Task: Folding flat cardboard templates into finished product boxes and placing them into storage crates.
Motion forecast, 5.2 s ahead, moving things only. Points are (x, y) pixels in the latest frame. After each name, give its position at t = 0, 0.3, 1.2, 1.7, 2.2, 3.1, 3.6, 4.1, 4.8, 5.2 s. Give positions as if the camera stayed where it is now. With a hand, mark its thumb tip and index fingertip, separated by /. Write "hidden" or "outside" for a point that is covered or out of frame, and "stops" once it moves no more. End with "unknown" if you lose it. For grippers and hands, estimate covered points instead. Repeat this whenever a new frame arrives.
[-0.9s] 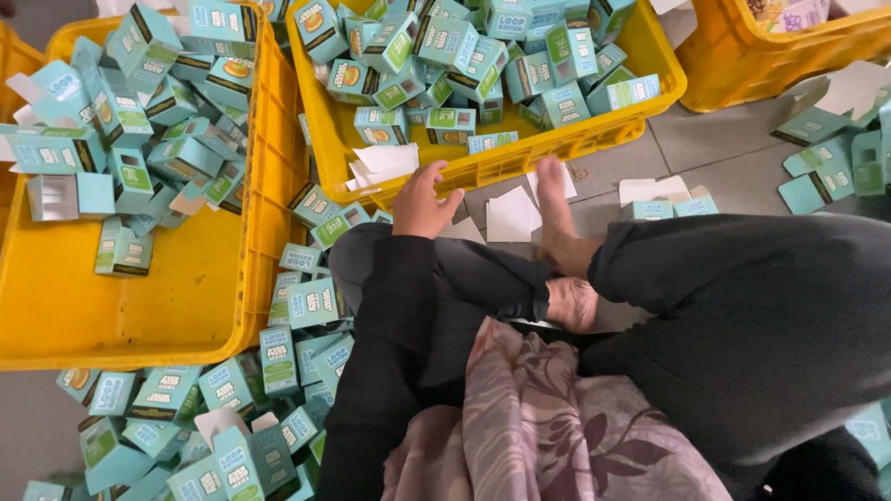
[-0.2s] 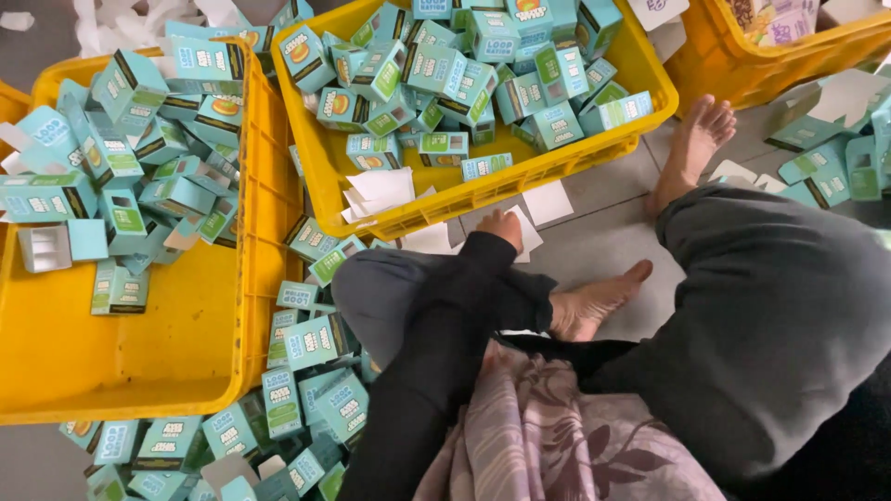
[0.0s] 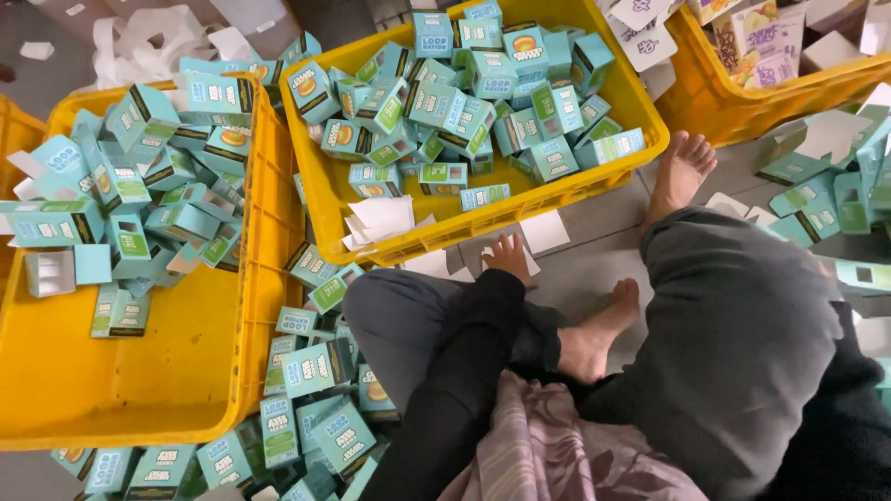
teal carton with open white flap: hidden hidden (755, 177) (767, 165) (806, 168) (523, 252) (540, 247) (522, 249) (373, 259) (379, 261)
teal carton with green side panel: hidden hidden hidden hidden hidden (604, 230) (575, 220) stops
white cardboard insert: (517, 259) (517, 259) (519, 265) (517, 264) (514, 266) (500, 275) (494, 279) (485, 276) (473, 271) (488, 268)
left hand: (523, 272)/(516, 232) (513, 270)/(509, 234) (526, 278)/(502, 240) (522, 282)/(494, 234) (521, 284)/(495, 235) (473, 275)/(474, 262) (468, 263)/(468, 264) (519, 283)/(488, 249) (387, 258)/(353, 255) (393, 258)/(361, 255)
right hand: (679, 138)/(700, 133) (669, 134)/(688, 126) (748, 220)/(801, 177) (762, 207)/(814, 160) (791, 205)/(847, 158) (538, 272)/(527, 235) (557, 263)/(539, 228) (531, 270)/(537, 232) (479, 281)/(494, 260) (499, 271)/(511, 259)

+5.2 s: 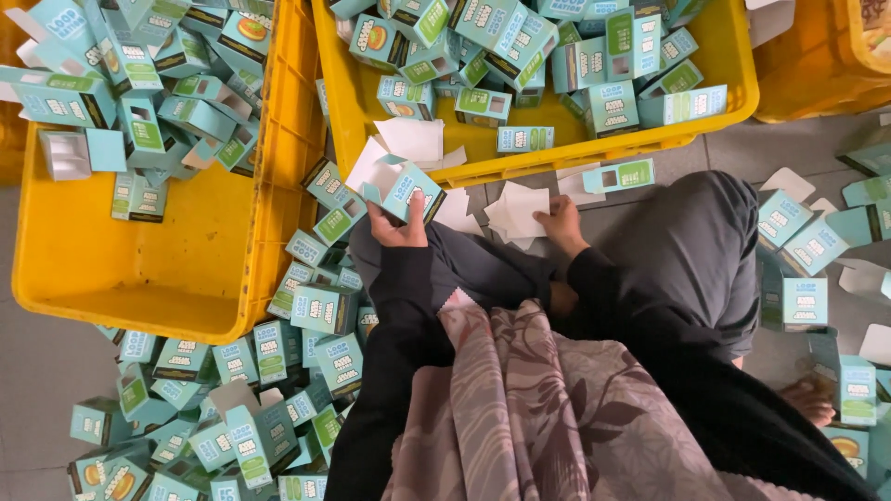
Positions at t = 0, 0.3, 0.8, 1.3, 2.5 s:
teal carton with open white flap: (405, 191) (407, 191) (409, 190) (420, 183) (323, 251)
white cardboard insert: (522, 210) (524, 208) (518, 209) (516, 208) (401, 240)
left hand: (421, 190)/(386, 182) (424, 190)/(390, 182) (427, 189)/(391, 182) (452, 196)/(404, 178) (334, 258)/(300, 243)
right hand: (534, 215)/(550, 204) (532, 217)/(557, 206) (524, 240)/(541, 186) (533, 222)/(530, 197) (418, 262)/(407, 224)

